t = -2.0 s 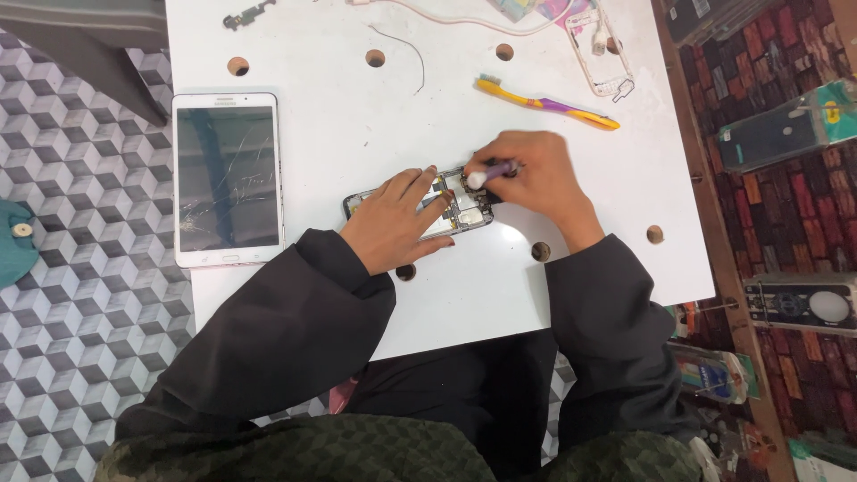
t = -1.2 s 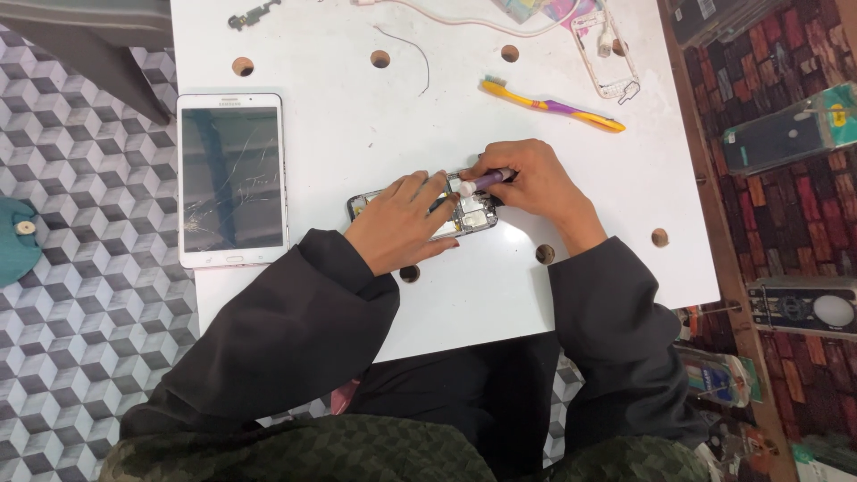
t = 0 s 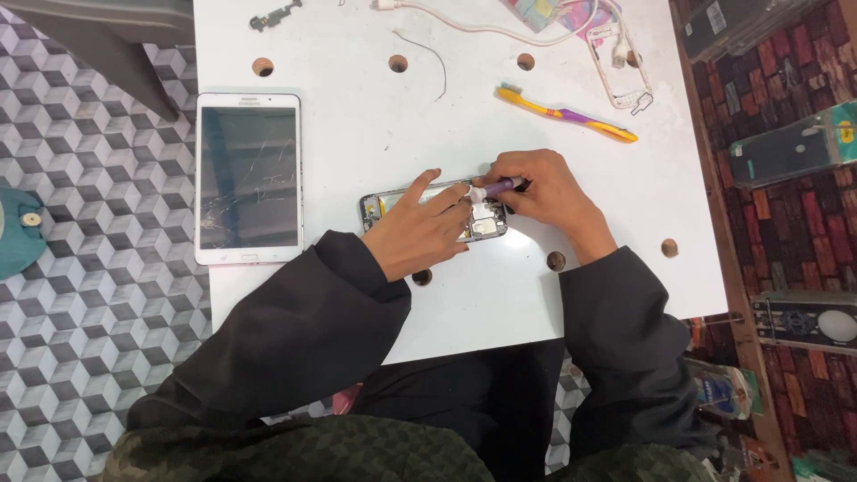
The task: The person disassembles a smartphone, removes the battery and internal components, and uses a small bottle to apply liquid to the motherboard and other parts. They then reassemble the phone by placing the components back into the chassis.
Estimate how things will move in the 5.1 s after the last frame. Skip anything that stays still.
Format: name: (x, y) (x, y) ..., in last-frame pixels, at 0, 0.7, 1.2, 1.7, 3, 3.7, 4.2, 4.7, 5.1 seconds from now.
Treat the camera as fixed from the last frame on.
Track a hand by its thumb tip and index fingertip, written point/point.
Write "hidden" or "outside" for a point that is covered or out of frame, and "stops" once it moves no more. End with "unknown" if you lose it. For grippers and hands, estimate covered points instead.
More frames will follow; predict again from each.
purple screwdriver with white cap: (495, 187) (494, 187) (495, 186) (494, 184) (597, 110) (571, 129) (536, 174) (530, 183) (539, 180)
black plastic motherboard cover: hidden hidden hidden hidden (510, 179) (510, 179) (514, 186) (523, 186) (524, 193)
left hand: (462, 249)/(459, 220) (459, 237)/(466, 233) (455, 246)/(460, 241) (457, 238)/(464, 231) (534, 342)/(525, 341) (514, 344)/(532, 331) (517, 311)/(516, 312) (505, 288)/(505, 287) (494, 247)/(448, 174)
right hand: (495, 194)/(492, 182) (494, 193)/(487, 181) (491, 190)/(488, 181) (493, 189)/(486, 180) (590, 103)/(601, 116) (548, 153)/(545, 122) (522, 227)/(500, 159) (523, 223)/(505, 161) (520, 187)/(509, 162)

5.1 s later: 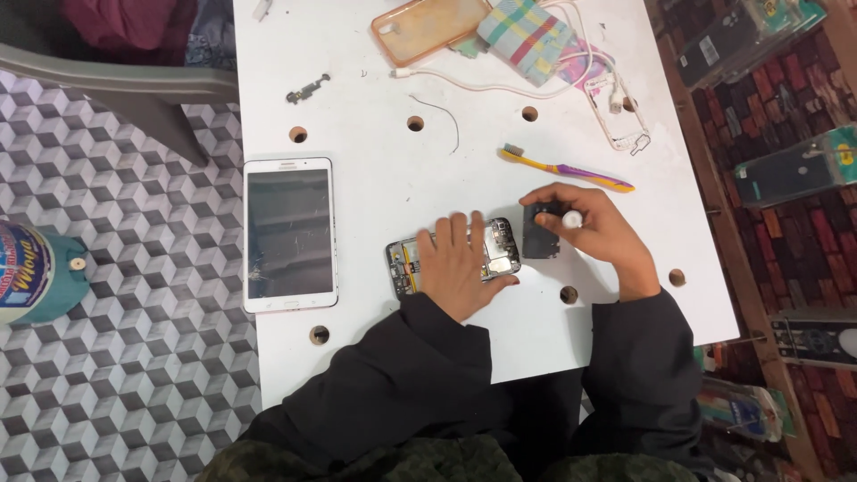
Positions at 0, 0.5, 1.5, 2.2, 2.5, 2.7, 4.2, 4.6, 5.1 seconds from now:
purple screwdriver with white cap: (556, 221) (514, 216) (532, 225) (411, 192) (407, 195) (411, 190) (498, 138) (498, 180) (493, 189)
black plastic motherboard cover: (541, 232) (503, 247) (499, 235) hidden hidden hidden (502, 241) stops
left hand: (515, 282)/(471, 216) (514, 278)/(479, 220) (509, 266)/(479, 212) (506, 249)/(481, 212) (504, 251)/(486, 215) (506, 251)/(487, 213) (497, 234)/(480, 201) (495, 221)/(485, 204) (485, 218)/(477, 202)
right hand: (538, 227)/(527, 205) (504, 230)/(502, 214) (515, 208)/(516, 206) (416, 199)/(407, 194) (415, 195)/(406, 194) (418, 194)/(407, 192) (487, 160)/(486, 163) (495, 199)/(494, 204) (489, 207)/(494, 208)

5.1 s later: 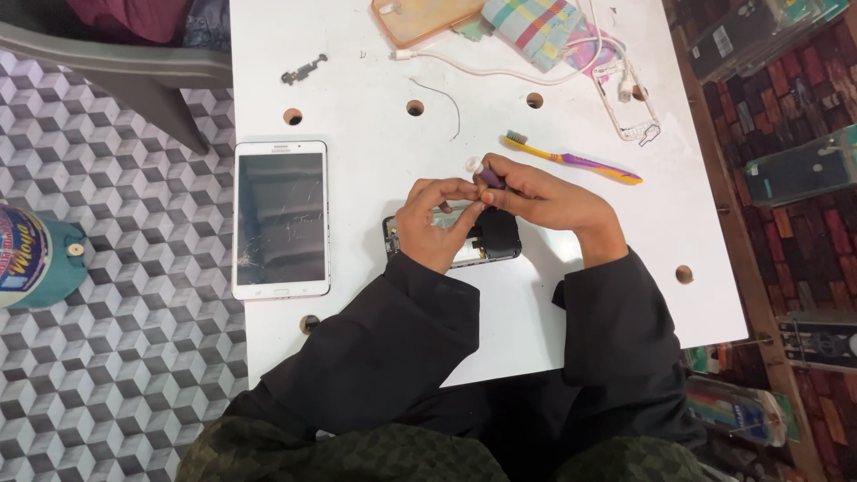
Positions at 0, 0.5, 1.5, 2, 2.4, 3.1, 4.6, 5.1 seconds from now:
purple screwdriver with white cap: (489, 177) (510, 156) (520, 144) (508, 152) (508, 152) (508, 152) (497, 163) (492, 166)
black plastic motherboard cover: (499, 233) (499, 233) (473, 212) stops
opened smartphone chassis: (451, 238) (451, 238) (422, 213) stops
left hand: (480, 206)/(472, 189) (478, 208)/(470, 174) (464, 198)/(470, 152) (466, 202)/(459, 138) (467, 203)/(463, 142) (466, 206)/(465, 146) stops
right hand: (484, 195)/(490, 196) (493, 162)/(489, 176) (512, 133)/(499, 147) (490, 150)/(488, 163) (488, 150)/(486, 162) (488, 151)/(487, 162) (476, 167)/(479, 172) (472, 172)/(476, 174)

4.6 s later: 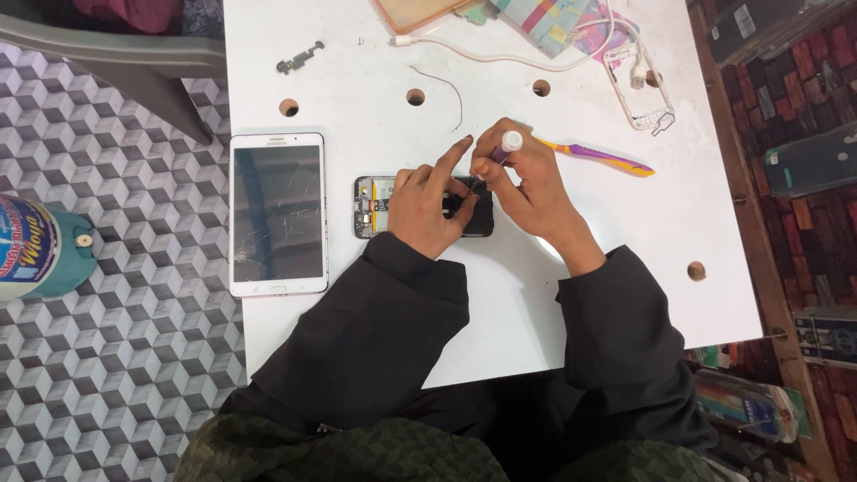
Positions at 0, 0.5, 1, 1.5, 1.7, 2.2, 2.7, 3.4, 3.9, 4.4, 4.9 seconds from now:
left hand: (471, 200)/(469, 140) (470, 201)/(469, 143) (470, 201)/(469, 145) (477, 201)/(460, 134) (471, 203)/(460, 134) (468, 200)/(461, 137) (469, 200)/(467, 140) (461, 199)/(470, 141) (460, 205)/(476, 151) (467, 205)/(475, 150) (452, 202)/(473, 172)
right hand: (475, 162)/(479, 167) (472, 167)/(476, 169) (471, 168)/(477, 167) (468, 169)/(494, 121) (468, 167)/(493, 122) (468, 170)/(488, 126) (470, 171)/(490, 132) (474, 175)/(501, 134) (475, 170)/(503, 130) (476, 168)/(506, 129) (480, 163)/(511, 127)

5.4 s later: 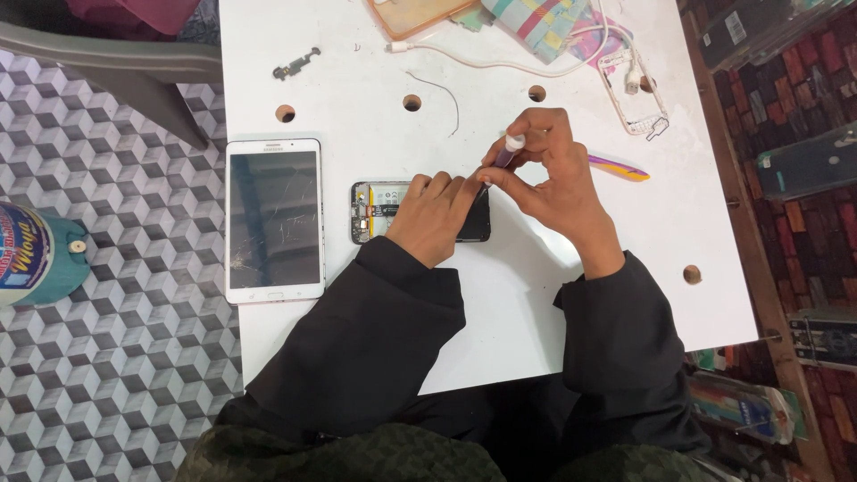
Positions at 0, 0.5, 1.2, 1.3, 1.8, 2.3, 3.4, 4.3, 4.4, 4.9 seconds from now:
purple screwdriver with white cap: (503, 158) (513, 151) (522, 143) (521, 142) (519, 148) (499, 161) stops
left hand: (446, 216)/(473, 180) (456, 195)/(465, 175) (464, 190)/(467, 159) (463, 191)/(460, 155) (462, 196)/(450, 155) (474, 204)/(461, 163) (468, 207)/(463, 165) stops
right hand: (482, 168)/(516, 130) (489, 162)/(532, 123) (500, 148)/(550, 110) (500, 148)/(549, 113) (495, 154)/(543, 116) (477, 172)/(512, 133) (472, 181)/(503, 140) (473, 181)/(508, 148) (473, 183)/(505, 151) (476, 178)/(510, 145)

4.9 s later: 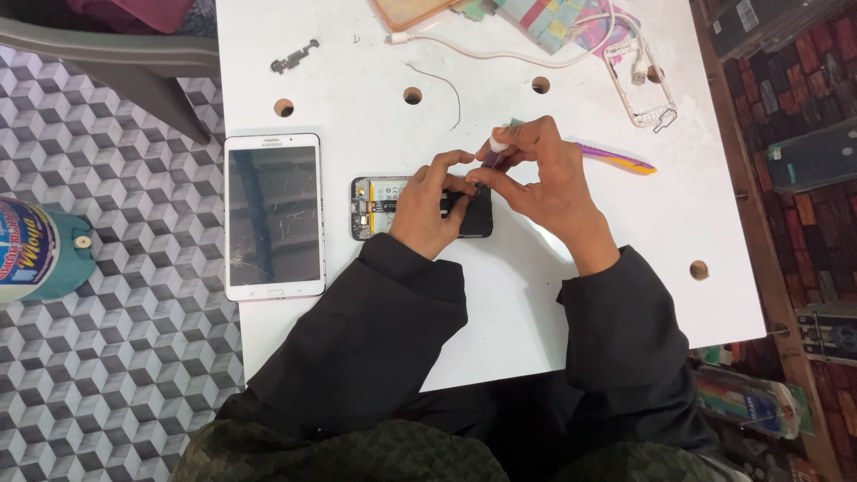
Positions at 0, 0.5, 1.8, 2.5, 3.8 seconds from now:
purple screwdriver with white cap: (490, 158) (489, 158) (512, 142) stops
left hand: (466, 199)/(467, 158) (461, 210)/(468, 159) (467, 211)/(469, 204) (474, 232)/(475, 217) (454, 197)/(453, 190)
right hand: (473, 172)/(506, 138) (471, 171)/(506, 137) (487, 148)/(527, 111) (488, 151)/(526, 115) (485, 153)/(524, 117)

